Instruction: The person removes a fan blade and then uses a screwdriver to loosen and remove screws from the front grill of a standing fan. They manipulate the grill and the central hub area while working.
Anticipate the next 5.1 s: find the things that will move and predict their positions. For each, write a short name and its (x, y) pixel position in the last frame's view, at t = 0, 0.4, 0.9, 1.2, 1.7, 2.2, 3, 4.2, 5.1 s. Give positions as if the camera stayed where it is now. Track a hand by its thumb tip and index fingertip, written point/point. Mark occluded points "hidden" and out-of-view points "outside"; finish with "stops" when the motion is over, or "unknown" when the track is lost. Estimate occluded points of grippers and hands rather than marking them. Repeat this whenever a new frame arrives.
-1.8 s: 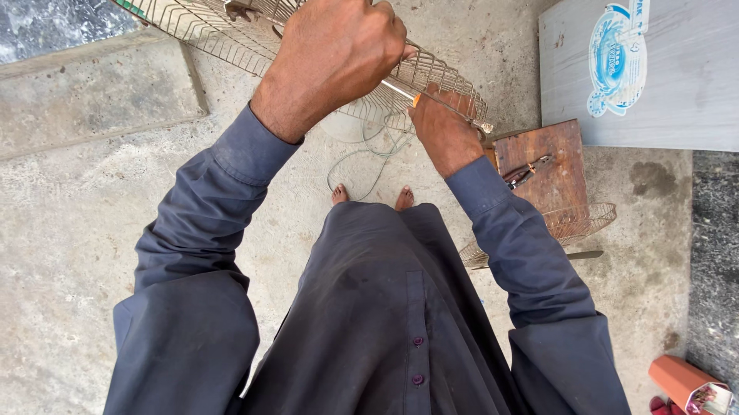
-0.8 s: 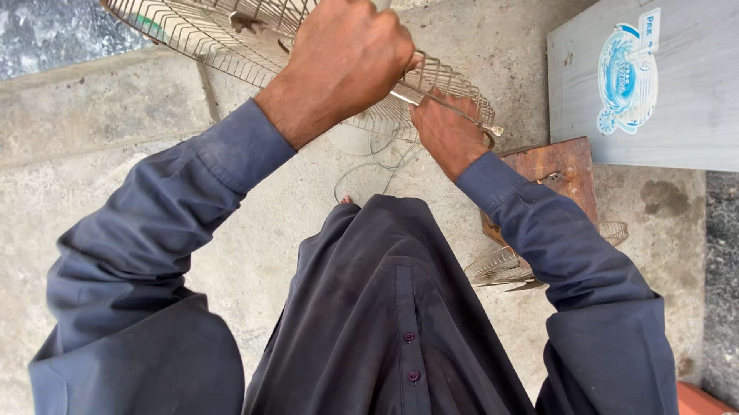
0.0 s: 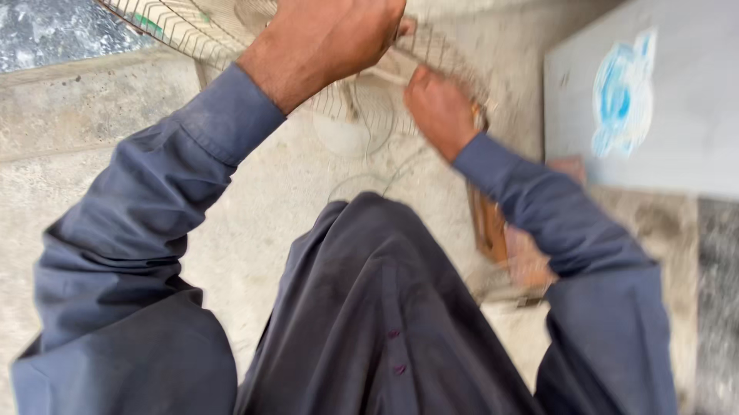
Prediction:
orange and black screwdriver: (406, 82) (415, 83) (413, 81) (407, 87) (395, 96) (419, 90) (417, 112) (450, 154) (395, 144)
standing fan with wire grill: (300, 40) (310, 30) (299, 34) (299, 35) (286, 38) (310, 45) (352, 82) (340, 124) (349, 139)
left hand: (408, 34)/(384, 26) (410, 42)/(371, 34) (410, 35)/(371, 19) (410, 13)/outside (407, 35)/(367, 1) (411, 64)/(375, 9) (393, 115)/(448, 56) (395, 181)/(471, 148) (405, 175)/(466, 170)
right hand: (423, 87)/(429, 89) (414, 96)/(436, 97) (435, 82)/(438, 87) (407, 103)/(426, 90) (409, 115)/(406, 91) (466, 81)/(457, 87) (458, 113)/(451, 120) (456, 138)/(452, 135) (450, 168)/(450, 150)

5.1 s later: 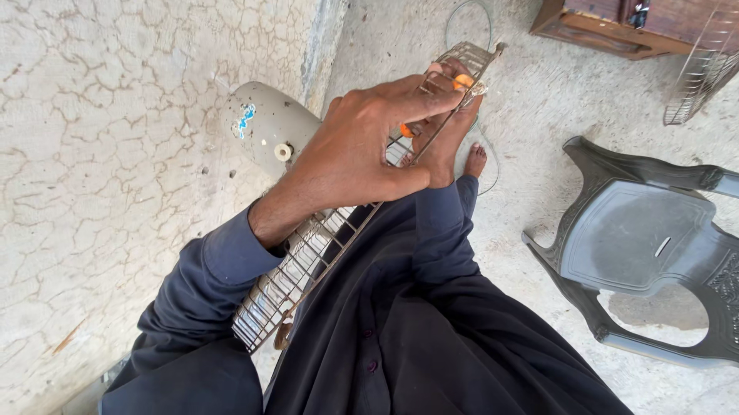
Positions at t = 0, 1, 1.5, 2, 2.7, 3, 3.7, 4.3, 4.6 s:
orange and black screwdriver: (408, 128) (402, 128) (417, 109) (412, 91) (420, 87) (422, 85) (416, 82) (417, 75) (406, 81)
standing fan with wire grill: (352, 196) (337, 202) (329, 174) (318, 183) (325, 177) stops
left hand: (417, 165)/(452, 95) (392, 171)/(439, 99) (395, 146)/(389, 53) (375, 113)/(347, 58) (374, 131)/(374, 116) (375, 127)/(374, 115) (372, 127)/(377, 118) (375, 120)/(385, 111) (368, 168)/(369, 172)
right hand: (468, 81)/(451, 69) (423, 78)/(435, 87) (435, 83)/(448, 88) (436, 75)/(443, 53) (449, 63)/(453, 51) (453, 55)/(458, 51) (432, 54)/(464, 68) (432, 51)/(465, 51) (433, 39)/(455, 55)

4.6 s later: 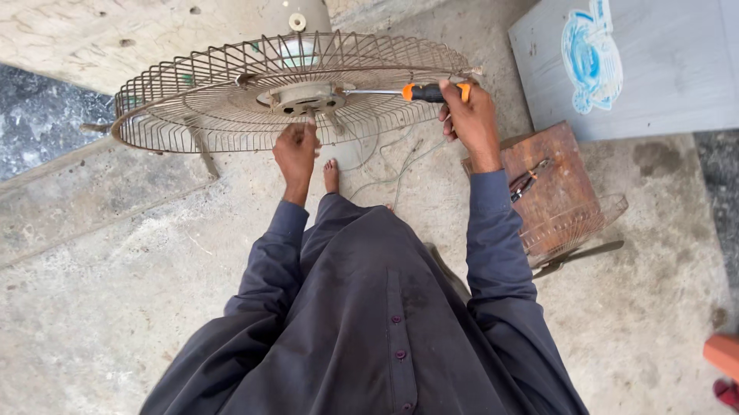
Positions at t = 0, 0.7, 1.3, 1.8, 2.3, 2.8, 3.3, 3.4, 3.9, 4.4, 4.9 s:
orange and black screwdriver: (408, 92) (393, 123) (401, 117) (399, 115) (399, 112) (393, 120) (389, 119) (387, 116) (387, 118) (398, 127) (397, 124)
standing fan with wire grill: (298, 92) (283, 99) (281, 98) (285, 101) (284, 97) (284, 100) (283, 96) stops
left hand: (319, 124)/(313, 129) (312, 122)/(261, 102) (313, 124)/(263, 100) (314, 124)/(265, 101) (315, 125)/(260, 101) (311, 122)/(264, 96) (313, 122)/(263, 96) (313, 123)/(263, 96) (315, 121)/(257, 99) (346, 105)/(354, 100) (346, 109)/(352, 102)
right hand: (443, 85)/(443, 107) (410, 128)/(412, 119) (401, 130)/(419, 116) (394, 128)/(414, 113) (417, 118)/(418, 110) (398, 129)/(405, 112) (380, 124)/(408, 123) (385, 120)/(405, 119) (383, 131)/(399, 114) (392, 140)/(410, 130) (390, 132)/(407, 126)

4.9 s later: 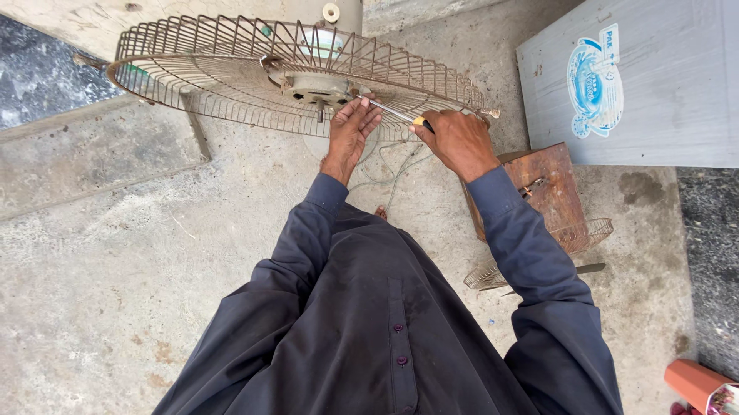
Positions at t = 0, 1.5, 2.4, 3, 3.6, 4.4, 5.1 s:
left hand: (366, 101)/(372, 95) (332, 115)/(285, 82) (333, 114)/(282, 79) (374, 107)/(382, 100) (373, 105)/(378, 100) (371, 104)/(378, 100) (377, 103)/(387, 100)
right hand: (412, 130)/(429, 125) (425, 130)/(438, 121) (415, 134)/(431, 116) (426, 147)/(434, 127) (460, 144)/(460, 137) (474, 119)/(454, 135) (459, 115)/(461, 138)

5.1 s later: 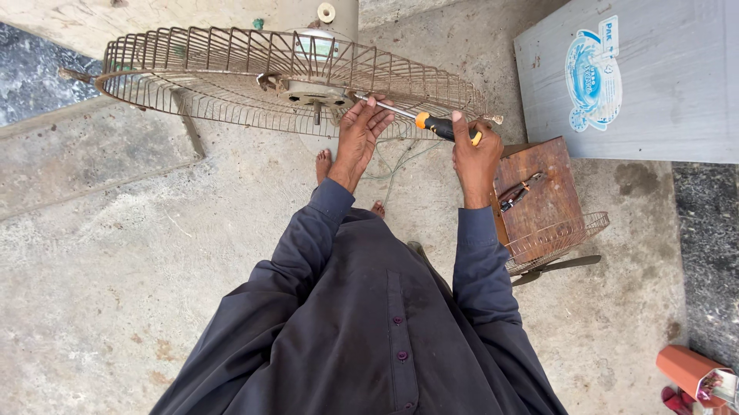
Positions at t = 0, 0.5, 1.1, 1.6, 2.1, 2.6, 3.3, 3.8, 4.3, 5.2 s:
orange and black screwdriver: (421, 120) (426, 119) (423, 121) (423, 121) (420, 119) (423, 115) (422, 120) (406, 150) (317, 102) (321, 102)
left hand: (372, 99)/(382, 95) (375, 99)/(387, 97) (374, 97)/(386, 94) (379, 97)/(392, 96) (382, 96)/(394, 95) (382, 96)/(394, 95) (381, 97)/(392, 96) (382, 101)/(389, 103) (321, 109)/(329, 106) (324, 109)/(333, 108)
right hand: (456, 114)/(457, 136) (465, 116)/(457, 143) (458, 126)/(456, 140) (460, 128)/(465, 138) (451, 128)/(453, 129) (447, 137)/(459, 121) (451, 131)/(455, 131) (460, 156)/(444, 154) (355, 84)/(356, 89) (356, 85)/(357, 88)

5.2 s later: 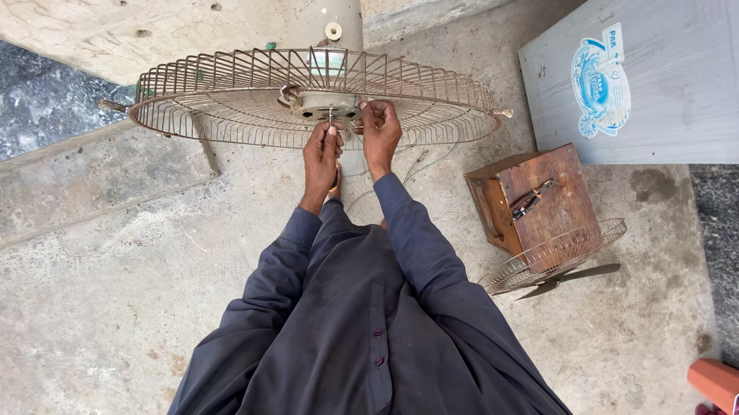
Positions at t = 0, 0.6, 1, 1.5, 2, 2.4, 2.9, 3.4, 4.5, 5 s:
left hand: (334, 129)/(342, 127) (338, 124)/(340, 105) (339, 126)/(340, 109) (338, 126)/(340, 107) (339, 126)/(340, 108) stops

